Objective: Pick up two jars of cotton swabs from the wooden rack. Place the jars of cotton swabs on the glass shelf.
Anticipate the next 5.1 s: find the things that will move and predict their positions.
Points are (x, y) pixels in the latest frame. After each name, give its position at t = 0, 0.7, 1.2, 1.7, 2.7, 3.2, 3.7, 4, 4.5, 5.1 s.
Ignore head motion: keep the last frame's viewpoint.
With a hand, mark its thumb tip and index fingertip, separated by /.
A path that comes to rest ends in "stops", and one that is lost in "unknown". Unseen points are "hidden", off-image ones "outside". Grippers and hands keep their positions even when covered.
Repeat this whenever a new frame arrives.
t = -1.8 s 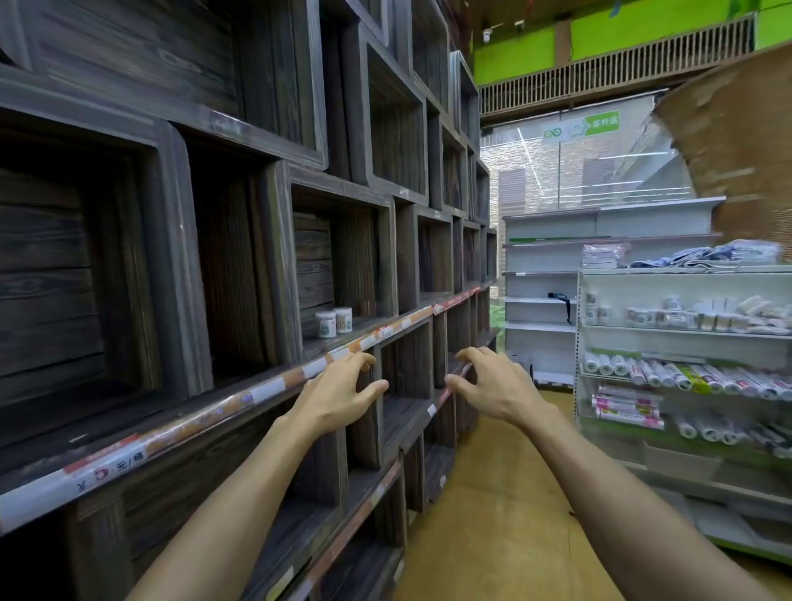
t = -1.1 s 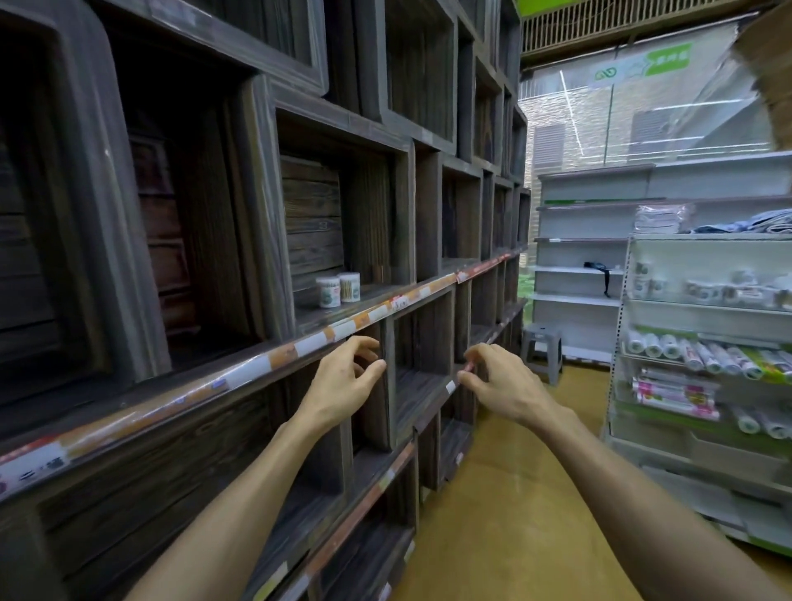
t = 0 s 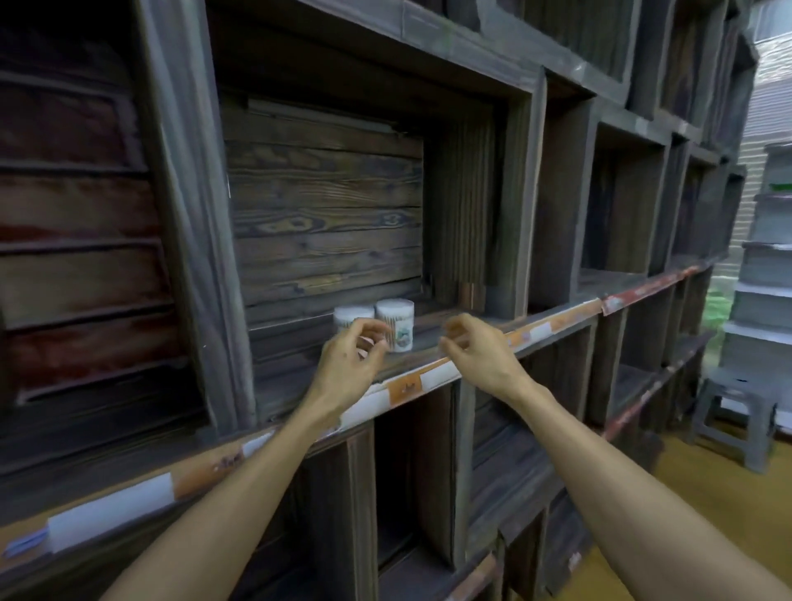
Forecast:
green-label cotton swab jar: (351, 322) (349, 314) (342, 312) (370, 310) (685, 374) outside outside outside outside outside
green-label cotton swab jar: (396, 325) (395, 325) (401, 318) (446, 310) outside outside outside outside outside outside
left hand: (381, 343)/(388, 333) (343, 295)/(347, 298) (327, 289)/(349, 296) (353, 286)/(377, 294) (671, 343)/(709, 362) outside outside outside outside outside
right hand: (441, 341)/(446, 331) (391, 310)/(406, 289) (401, 295)/(405, 296) (465, 279)/(440, 293) outside outside outside outside outside outside

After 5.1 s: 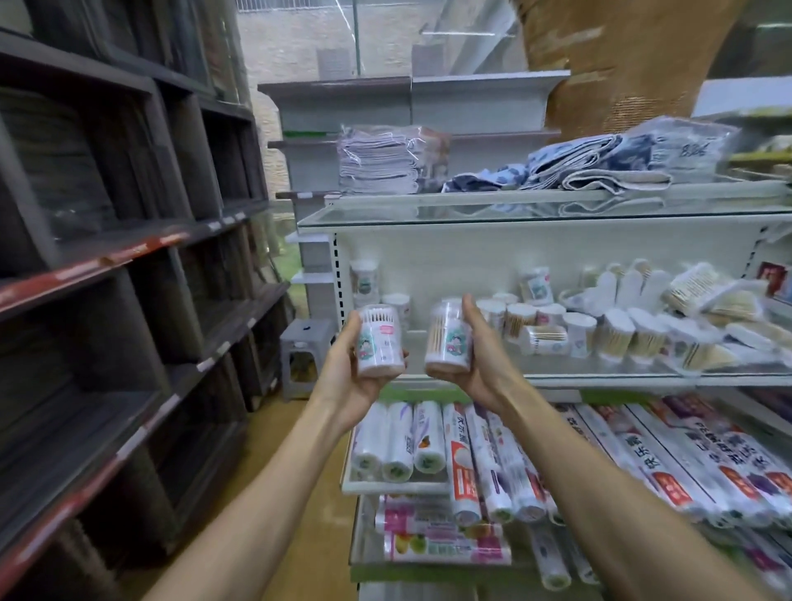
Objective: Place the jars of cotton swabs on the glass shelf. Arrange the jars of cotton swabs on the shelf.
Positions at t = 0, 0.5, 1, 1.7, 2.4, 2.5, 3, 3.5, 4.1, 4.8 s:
green-label cotton swab jar: (379, 341) (351, 298) (355, 292) (357, 299) (364, 301) (365, 301) (368, 303) (368, 295) stops
green-label cotton swab jar: (449, 336) (418, 300) (403, 275) (394, 276) stops
green-label cotton swab jar: hidden hidden (460, 311) (460, 311) (460, 311) (460, 311) (460, 311) (460, 311) (498, 326) (419, 314)
left hand: (363, 315)/(388, 320) (350, 284)/(374, 294) (351, 287)/(368, 293) (347, 298)/(362, 301) (362, 303)/(365, 307) (364, 305)/(362, 307) (364, 314)/(355, 307) (375, 310)/(379, 307) (429, 315)/(434, 314) (413, 319)/(411, 317)
right hand: (459, 297)/(433, 317) (428, 265)/(411, 286) (403, 261)/(413, 256) (390, 277)/(399, 260) (377, 308)/(380, 302) (378, 312)/(382, 304) (381, 317)/(384, 306) (461, 304)/(463, 301) (493, 325)/(500, 314) (426, 290)/(428, 305)

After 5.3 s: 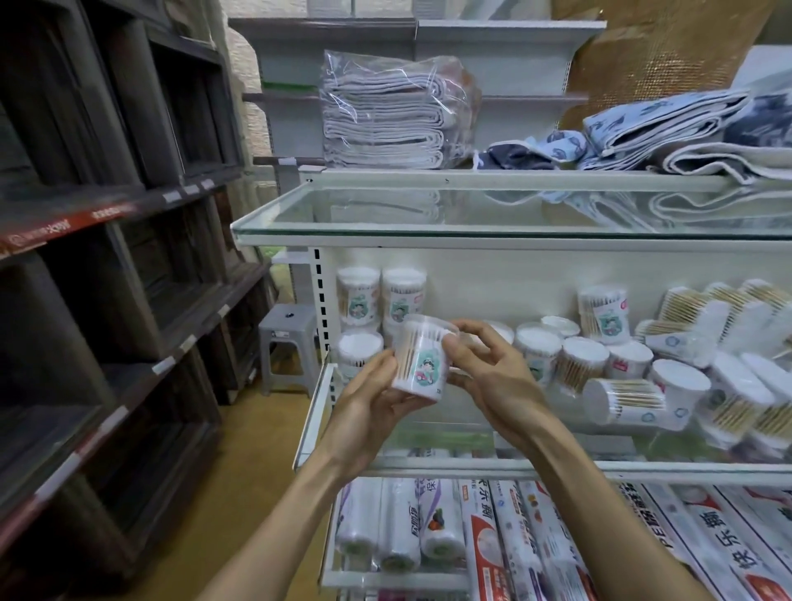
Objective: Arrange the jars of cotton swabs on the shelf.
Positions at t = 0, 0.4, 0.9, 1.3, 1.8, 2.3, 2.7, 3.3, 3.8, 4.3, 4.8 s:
green-label cotton swab jar: (422, 357) (372, 305) (361, 321) stops
green-label cotton swab jar: (497, 333) (497, 333) (497, 333) (492, 347) (478, 332) (417, 359) (407, 364) (405, 370) stops
green-label cotton swab jar: (538, 353) (538, 353) (538, 353) (538, 353) (538, 353) (538, 353) (538, 353) (538, 353) (567, 351) (563, 303) (469, 310)
left hand: (396, 359)/(413, 350) (363, 321)/(356, 295) (328, 333)/(318, 312) (393, 370)/(403, 368) (373, 374)/(387, 375) (351, 362)/(373, 371) (352, 362)/(374, 372) (463, 362)/(471, 356) (558, 352)/(540, 317) (539, 272)/(513, 277) (477, 312)/(460, 278)
right hand: (444, 341)/(441, 333) (378, 301)/(389, 278) (403, 305)/(410, 281) (473, 350)/(474, 314) (498, 294)/(475, 311) (400, 352)/(425, 329) (393, 387)/(406, 342) (511, 383)/(514, 385) (538, 401)/(537, 409) stops

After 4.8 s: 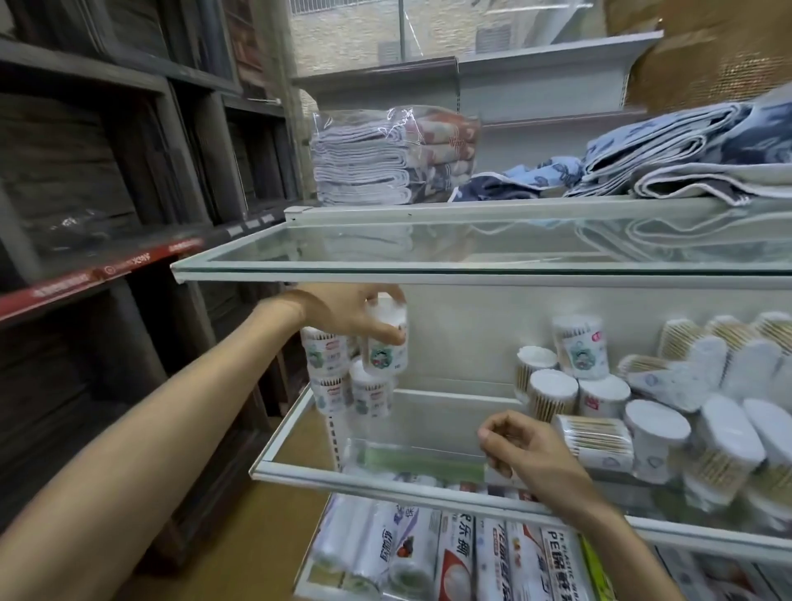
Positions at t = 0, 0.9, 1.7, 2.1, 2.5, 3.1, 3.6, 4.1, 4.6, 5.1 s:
green-label cotton swab jar: (385, 336) (370, 345) stops
small blue-logo cotton swab jar: (594, 444) (594, 444) (557, 433) (463, 412) (461, 409) (449, 408) (445, 408) (444, 407) (367, 400) (231, 410)
green-label cotton swab jar: (580, 346) (580, 346) (580, 346) (580, 346) (570, 332) (550, 340) (525, 368) (534, 372) (467, 384) (307, 415)
left hand: (407, 338)/(405, 305) (397, 334)/(397, 294) (458, 409)/(463, 403) (450, 397)/(457, 385) (444, 393)/(458, 392) (434, 388)/(455, 388) (427, 384)/(451, 386) (424, 385)/(449, 386) (343, 375)/(381, 372) (202, 388)/(263, 389)
right hand: (479, 435)/(477, 443) (477, 433)/(476, 441) (559, 453)/(542, 393) (485, 424)/(483, 397) (548, 346)/(574, 307) (537, 323)/(549, 314) (541, 344)/(525, 331) (547, 331)/(529, 333) (472, 359)/(461, 354) (289, 424)/(305, 395)

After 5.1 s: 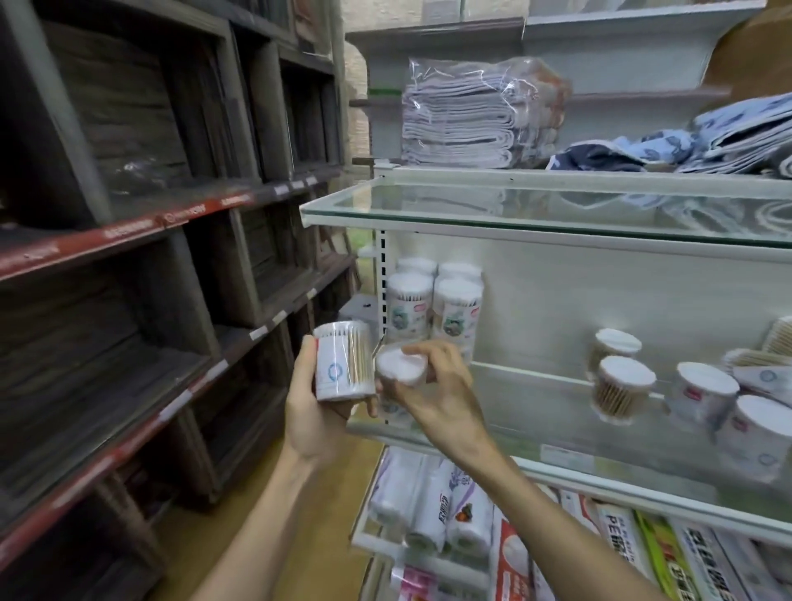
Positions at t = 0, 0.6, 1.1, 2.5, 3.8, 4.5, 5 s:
small blue-logo cotton swab jar: (344, 361) (444, 361) (547, 362) (504, 339) stops
small blue-logo cotton swab jar: (621, 389) (621, 389) (621, 389) (597, 371) (539, 302) (503, 300) (503, 300)
small blue-logo cotton swab jar: (613, 348) (613, 348) (613, 348) (613, 348) (613, 348) (614, 354) (575, 360)
left hand: (318, 336)/(376, 343) (431, 331)/(433, 332) (517, 359)/(512, 365) (558, 383)/(550, 365) (552, 380)/(540, 367) (541, 373)/(538, 366) (566, 389)/(546, 362)
right hand: (385, 382)/(400, 356) (497, 334)/(481, 328) (556, 342)/(562, 333) (606, 347)/(605, 347) (544, 298)/(556, 285) (582, 318)/(598, 305) (573, 334)/(580, 340)

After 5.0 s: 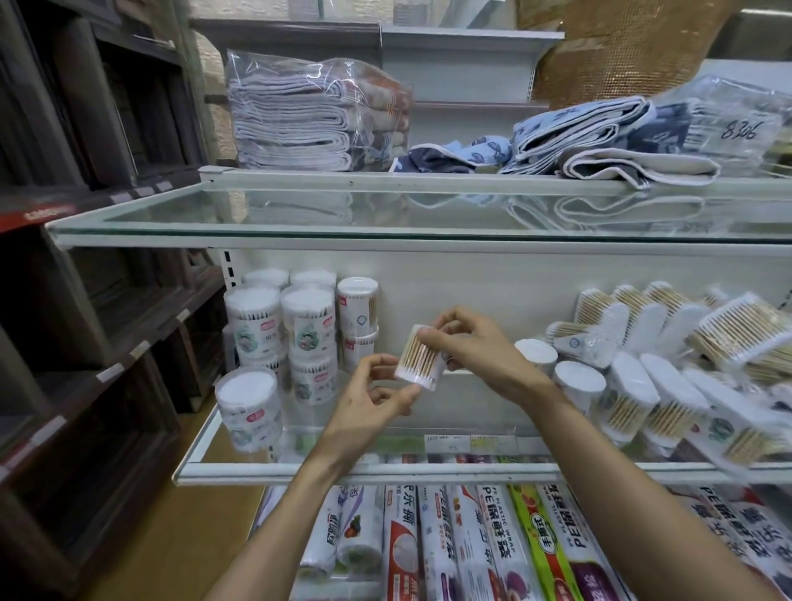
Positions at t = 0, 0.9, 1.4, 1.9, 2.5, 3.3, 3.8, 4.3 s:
small blue-logo cotton swab jar: (422, 357) (418, 345) (413, 376) (417, 354) (403, 341) stops
small blue-logo cotton swab jar: (578, 342) (578, 342) (578, 342) (578, 342) (578, 342) (547, 314) (451, 346) (413, 334)
left hand: (417, 387)/(401, 362) (403, 373)/(389, 351) (395, 369)/(394, 358) (392, 368)/(394, 359) (386, 368)/(397, 366) (478, 323)/(482, 311) (441, 323)/(437, 316) (394, 353)/(384, 332)
right hand: (420, 331)/(430, 335) (436, 350)/(436, 340) (421, 363)/(423, 348) (424, 340)/(426, 335) (403, 343)/(408, 319) (558, 326)/(567, 306) (470, 336)/(464, 334) (427, 321)/(428, 312)

